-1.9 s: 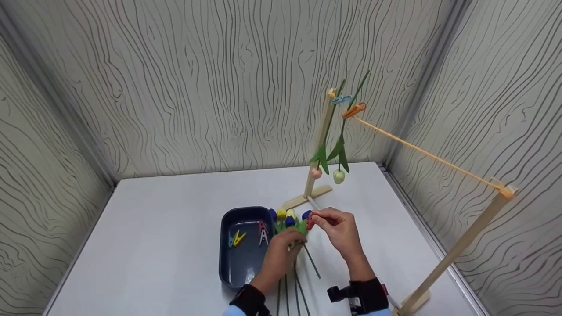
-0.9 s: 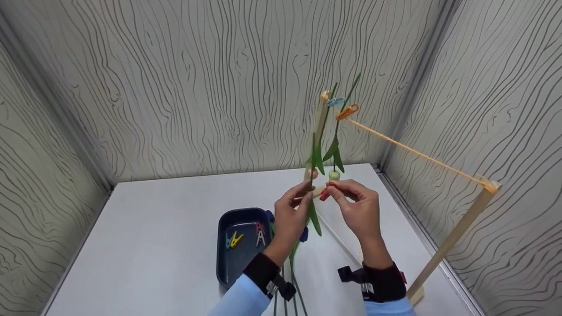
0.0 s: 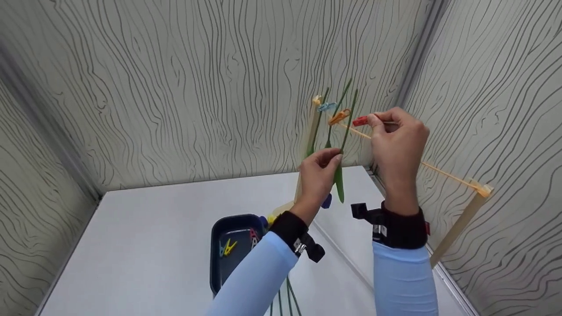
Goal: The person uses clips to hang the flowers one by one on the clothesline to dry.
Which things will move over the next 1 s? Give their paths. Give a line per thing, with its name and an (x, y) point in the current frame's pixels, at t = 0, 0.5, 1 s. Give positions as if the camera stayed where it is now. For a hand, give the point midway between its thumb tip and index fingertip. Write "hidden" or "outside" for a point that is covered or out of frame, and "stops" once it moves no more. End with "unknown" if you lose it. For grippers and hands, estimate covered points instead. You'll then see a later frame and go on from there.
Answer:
blue tulip: (341, 154) (348, 146) (349, 145)
left hand: (348, 161) (355, 153) (355, 152)

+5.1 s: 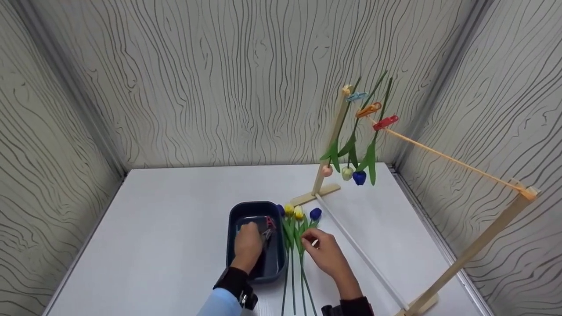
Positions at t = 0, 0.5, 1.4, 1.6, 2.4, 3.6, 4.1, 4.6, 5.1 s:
gray clothespin: (268, 233) (270, 233) hidden hidden (277, 229) (289, 229) (297, 232) (301, 235) (308, 233)
left hand: (267, 243) (270, 239) (282, 243) (279, 239) (284, 242) (291, 259) (304, 270) (301, 271) (304, 265)
right hand: (307, 246) (294, 248) (281, 246) (283, 240) (282, 234) (293, 226) (304, 228) (309, 233) (316, 234)

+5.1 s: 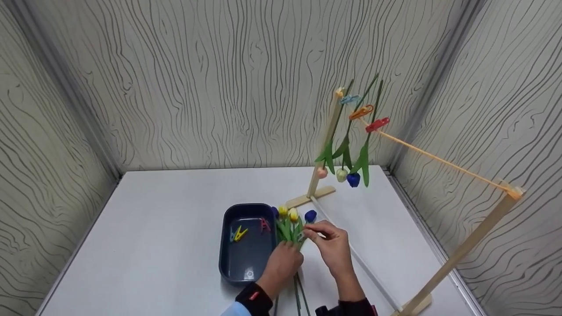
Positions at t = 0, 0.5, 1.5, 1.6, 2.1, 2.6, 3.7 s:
gray clothespin: (302, 234) (312, 222) (328, 213) (333, 209) (358, 171) (401, 137) (399, 134)
yellow tulip: (289, 247) (285, 229) (306, 203) (312, 194) (343, 180) (370, 163) (385, 153)
left hand: (299, 267) (300, 235) (315, 203) (322, 201) (353, 188) (377, 174) (393, 165)
right hand: (311, 235) (323, 225) (339, 216) (344, 211) (372, 173) (415, 133) (412, 130)

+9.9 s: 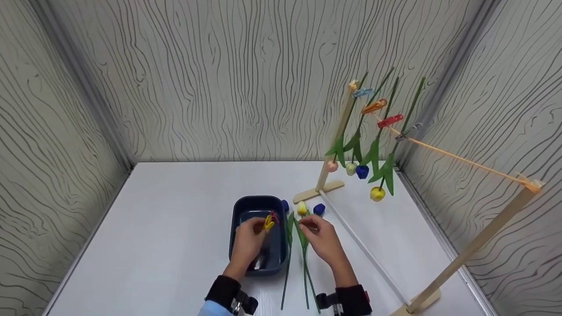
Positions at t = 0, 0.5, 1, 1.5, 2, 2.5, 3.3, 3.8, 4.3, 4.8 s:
yellow clothespin: (268, 224) (277, 220) (282, 218) (286, 217) (286, 217) (292, 218) (309, 217) (313, 222) (317, 218) (329, 211)
blue tulip: (305, 248) (305, 248) (305, 248) (305, 248) (305, 248) (305, 248) (305, 248) (303, 246) (311, 241) (306, 221)
left hand: (275, 233) (283, 230) (290, 229) (293, 229) (294, 228) (292, 233) (317, 259) (312, 263) (321, 252) (315, 227)
right hand: (305, 231) (291, 224) (289, 224) (290, 225) (292, 223) (298, 218) (316, 218) (320, 224) (325, 220) (337, 213)

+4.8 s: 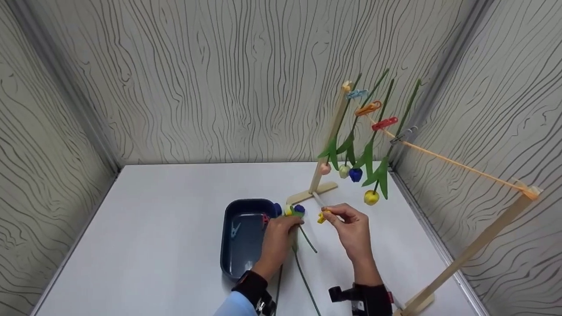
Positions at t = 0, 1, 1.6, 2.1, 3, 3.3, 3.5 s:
yellow clothespin: (322, 216) (331, 213) (347, 195) (372, 179) (429, 141) stops
blue tulip: (299, 226) (300, 208) (325, 197) (347, 187) (411, 162) stops
left hand: (308, 231) (311, 214) (335, 204) (357, 196) (415, 175) (421, 173) (421, 172)
right hand: (331, 217) (341, 215) (358, 197) (389, 181) (451, 139) (451, 137) (449, 135)

